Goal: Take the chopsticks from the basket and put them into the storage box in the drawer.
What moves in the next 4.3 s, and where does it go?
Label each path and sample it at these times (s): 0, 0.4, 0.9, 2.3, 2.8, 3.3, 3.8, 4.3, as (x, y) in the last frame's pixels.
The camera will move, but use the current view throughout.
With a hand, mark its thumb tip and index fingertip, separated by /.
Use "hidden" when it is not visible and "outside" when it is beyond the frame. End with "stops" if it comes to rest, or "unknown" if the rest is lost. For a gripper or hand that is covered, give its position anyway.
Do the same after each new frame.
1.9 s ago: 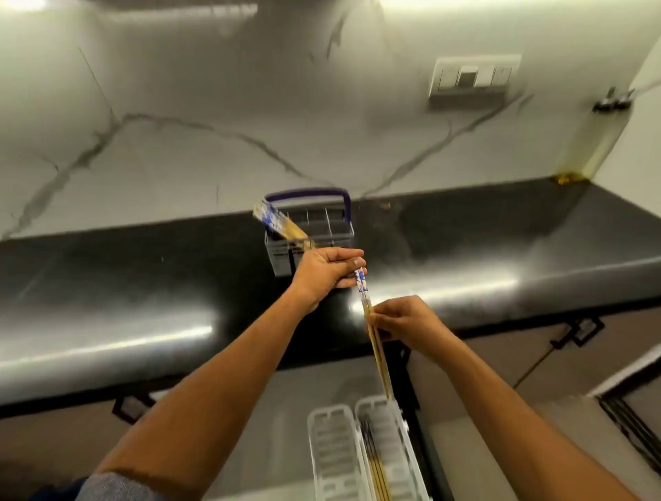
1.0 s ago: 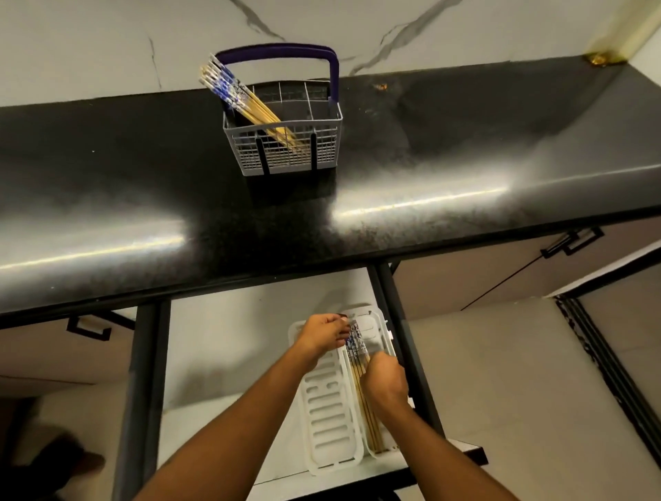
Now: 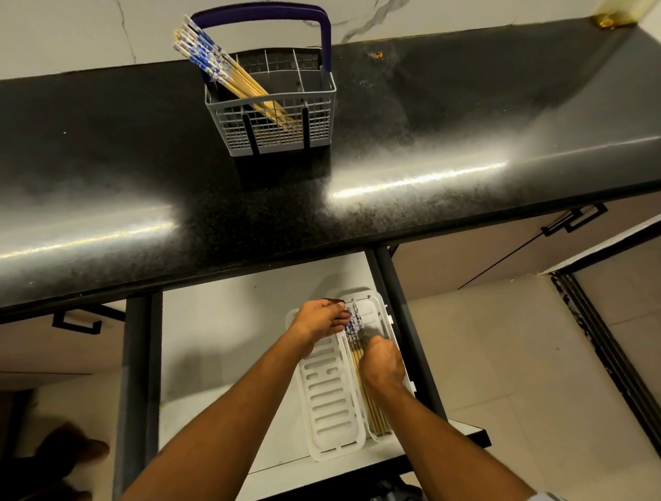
pair of wooden chopsticks with blue-white tops: hidden hidden hidden hidden (238, 74) (205, 42) outside outside
left hand: (341, 306)/(346, 311) (341, 305)/(346, 310) (343, 306)/(348, 310) (199, 34)/(203, 64) (181, 37)/(195, 52) outside outside outside
right hand: (373, 350)/(370, 349) (371, 349)/(369, 349) (372, 346)/(369, 344) (225, 58)/(231, 66) (249, 82)/(253, 82) (249, 37)/(247, 31) outside outside

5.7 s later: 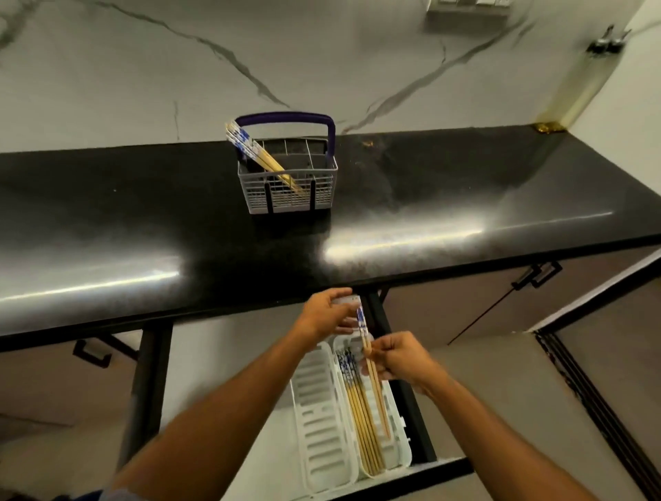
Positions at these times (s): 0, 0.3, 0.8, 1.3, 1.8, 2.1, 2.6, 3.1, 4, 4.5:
pair of wooden chopsticks with blue-white tops: (373, 372) (377, 401) (366, 405) (365, 403) (365, 403) (366, 404) (374, 405) (374, 405) hidden hidden
left hand: (354, 310)/(351, 298) (344, 367)/(337, 370) (342, 376)/(335, 379) (346, 377)/(339, 379) (346, 378)/(337, 381) (346, 379)/(338, 382) (335, 342)/(327, 348) (311, 217)/(292, 209) (241, 133)/(217, 125) (229, 130)/(235, 137)
right hand: (369, 356)/(366, 363) (376, 384)/(373, 388) (370, 389)/(366, 389) (369, 390)/(367, 390) (368, 392)/(367, 391) (367, 394)/(365, 392) (375, 344)/(374, 348) (312, 242)/(325, 215) (265, 135)/(279, 99) (267, 149)/(278, 117)

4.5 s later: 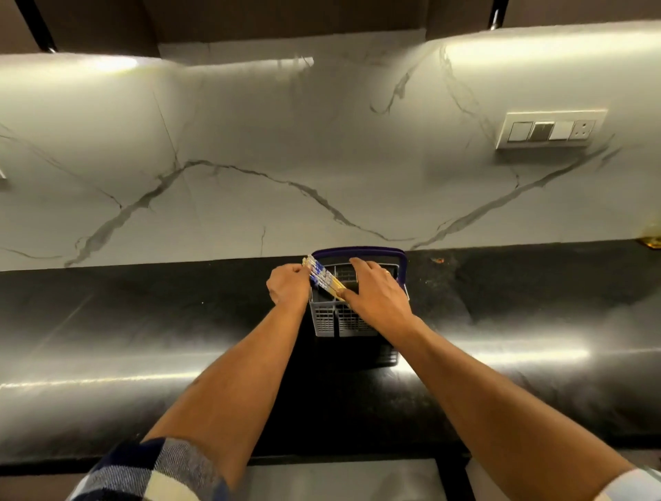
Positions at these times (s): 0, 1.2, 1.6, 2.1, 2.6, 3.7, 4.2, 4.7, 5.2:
pair of wooden chopsticks with blue-white tops: hidden (334, 252) (343, 271) (361, 364) outside outside outside stops
left hand: (306, 265)/(310, 271) (308, 156)/(310, 153) (327, 145)/(333, 128) (349, 255)/(355, 244) (364, 483)/(366, 468) outside (324, 494)/(325, 484) (334, 371)/(333, 347) (306, 262)/(304, 249)
right hand: (339, 291)/(352, 258) (333, 224)/(323, 223) (343, 246)/(333, 240) (360, 336)/(353, 334) outside outside outside (354, 400)/(365, 385) (339, 279)/(349, 261)

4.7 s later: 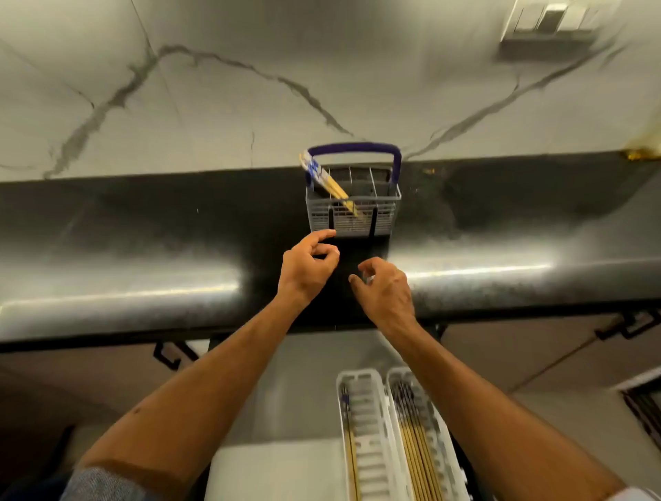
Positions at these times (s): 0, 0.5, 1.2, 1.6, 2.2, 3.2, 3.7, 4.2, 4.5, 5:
pair of wooden chopsticks with blue-white tops: hidden hidden (328, 183) (317, 168) (341, 130) (363, 209) (362, 345) (367, 434) (361, 451) (360, 453)
left hand: (334, 248)/(333, 229) (305, 148)/(303, 136) (307, 162)/(308, 166) (292, 129)/(283, 122) (320, 33)/(318, 23) (367, 69)/(363, 60) (361, 258)/(362, 248) (355, 350)/(355, 353) (332, 360)/(332, 365) (328, 357)/(329, 359)
right hand: (352, 272)/(361, 261) (338, 163)/(348, 148) (328, 177)/(331, 169) (330, 171)/(335, 161) (331, 109)/(326, 103) (360, 166)/(349, 173) (360, 318)/(357, 321) (365, 410)/(359, 416) (361, 419)/(360, 423) (366, 420)/(364, 426)

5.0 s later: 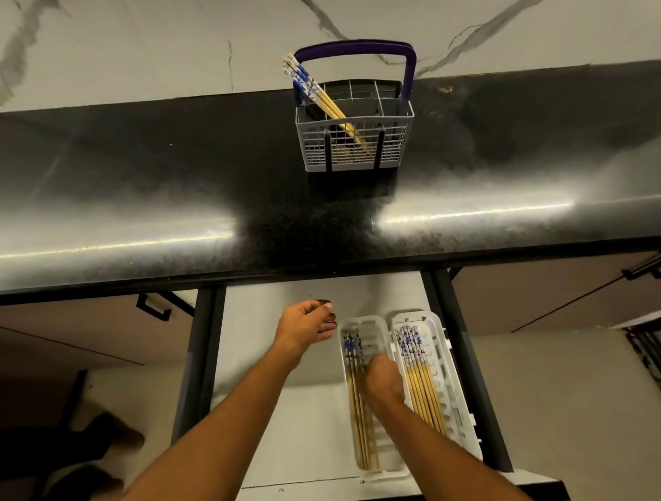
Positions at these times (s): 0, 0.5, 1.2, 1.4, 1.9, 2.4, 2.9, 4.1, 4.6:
pair of wooden chopsticks with blue-white tops: hidden hidden hidden hidden hidden hidden (321, 100) (402, 48) (374, 262)
left hand: (328, 306)/(329, 308) (326, 303)/(327, 304) (357, 214)/(341, 199) (355, 148)/(331, 122) (300, 88)/(286, 92) (293, 75)/(296, 88) (290, 61)/(293, 68) outside (368, 159)/(376, 147)
right hand: (369, 368)/(367, 374) (359, 374)/(362, 371) (358, 233)/(370, 198) (375, 163)/(391, 120) (356, 96)/(374, 52) (331, 94)/(345, 65) (323, 90)/(337, 60) outside (370, 254)/(366, 258)

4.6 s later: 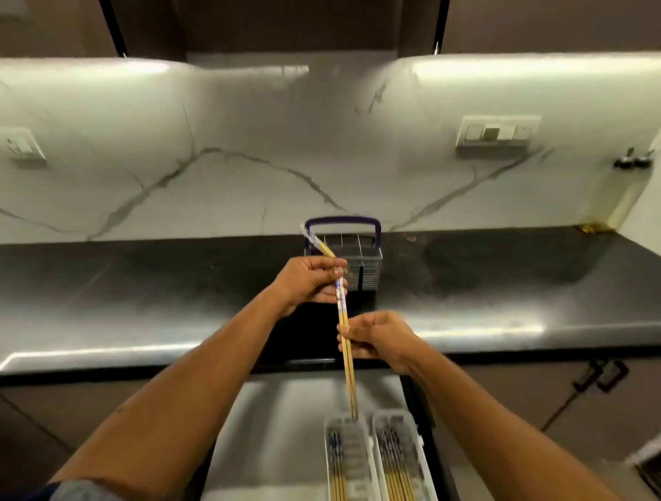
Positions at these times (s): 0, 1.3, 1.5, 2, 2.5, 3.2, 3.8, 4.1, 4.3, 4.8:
pair of wooden chopsticks with blue-white tops: (346, 347) (348, 500) (348, 500) (347, 497) hidden hidden hidden hidden hidden hidden
pair of wooden chopsticks with blue-white tops: hidden hidden hidden hidden hidden hidden (320, 246) (308, 213) (326, 202) (358, 217)
left hand: (341, 286)/(347, 279) (311, 411)/(313, 411) (311, 414)/(313, 414) (319, 405)/(319, 403) (327, 290)/(325, 282) (308, 237)/(300, 240) (303, 226)/(304, 229) (292, 181)/(292, 185) (314, 158)/(313, 164) (354, 151)/(357, 125)
right hand: (343, 342)/(341, 346) (356, 473)/(352, 466) (353, 479)/(351, 465) (347, 456)/(348, 445) (351, 298)/(353, 283) (334, 249)/(336, 238) (334, 248)/(336, 237) (330, 230)/(334, 214) (332, 210)/(332, 197) (356, 213)/(351, 210)

